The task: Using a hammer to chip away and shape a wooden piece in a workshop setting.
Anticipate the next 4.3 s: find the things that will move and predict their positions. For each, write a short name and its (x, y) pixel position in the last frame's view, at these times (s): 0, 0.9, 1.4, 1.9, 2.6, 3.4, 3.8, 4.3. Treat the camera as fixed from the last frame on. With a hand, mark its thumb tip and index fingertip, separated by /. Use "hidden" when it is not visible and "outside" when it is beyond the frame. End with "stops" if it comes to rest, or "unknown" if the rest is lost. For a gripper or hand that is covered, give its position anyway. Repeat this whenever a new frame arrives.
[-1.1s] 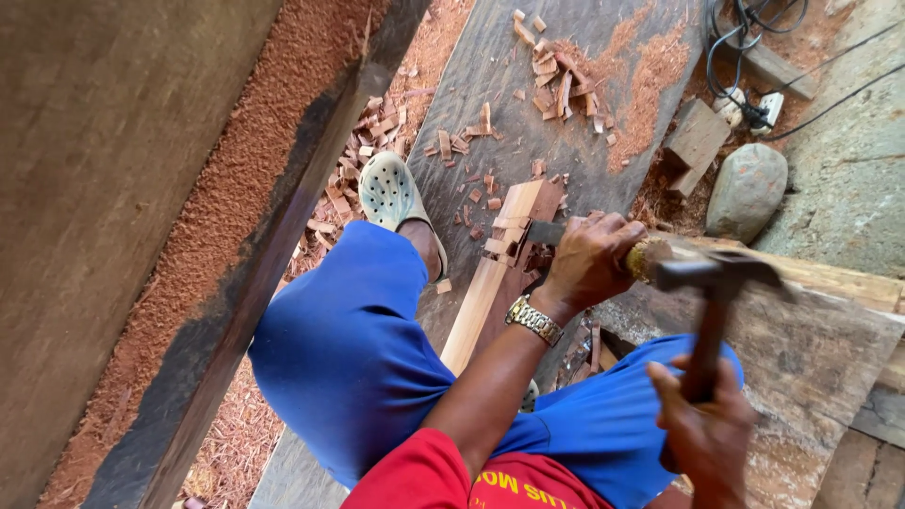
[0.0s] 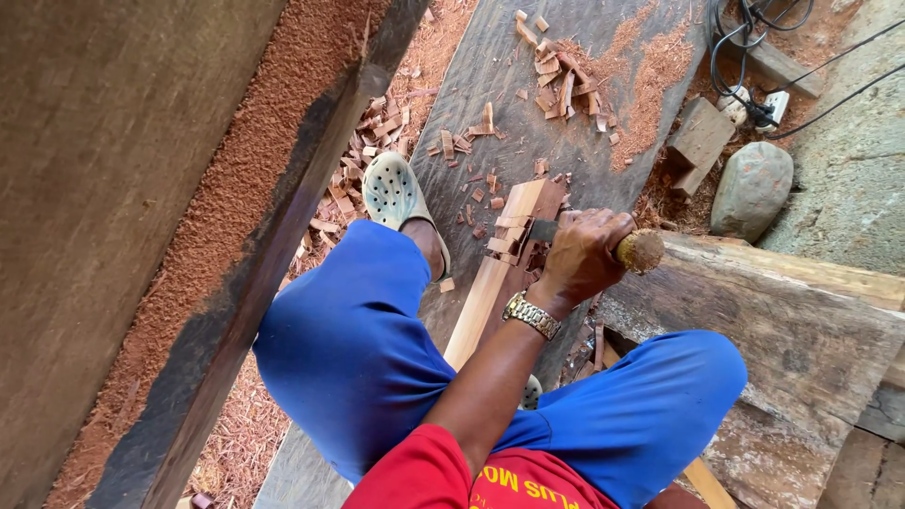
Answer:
claw hammer with dark wooden handle: hidden (903, 456) (635, 314) (672, 338) (737, 355) (840, 408) (659, 326) (878, 455)
wood-handled chisel: (602, 243) (596, 253) (566, 271) (566, 238) (594, 271) (588, 259) (583, 258) (592, 256)
left hand: (642, 249)/(632, 222) (634, 257)/(625, 230) (606, 283)/(590, 267) (612, 242)/(597, 232) (636, 294)/(636, 253) (639, 278)/(626, 234) (633, 277)/(617, 239) (632, 269)/(620, 234)
right hand: (665, 368)/(677, 362) (695, 378)/(712, 375) (592, 354)/(607, 353) (616, 379)/(635, 378) (661, 378)/(684, 380) (742, 381)/(769, 387) (641, 370)/(655, 367) (669, 459)/(684, 456)

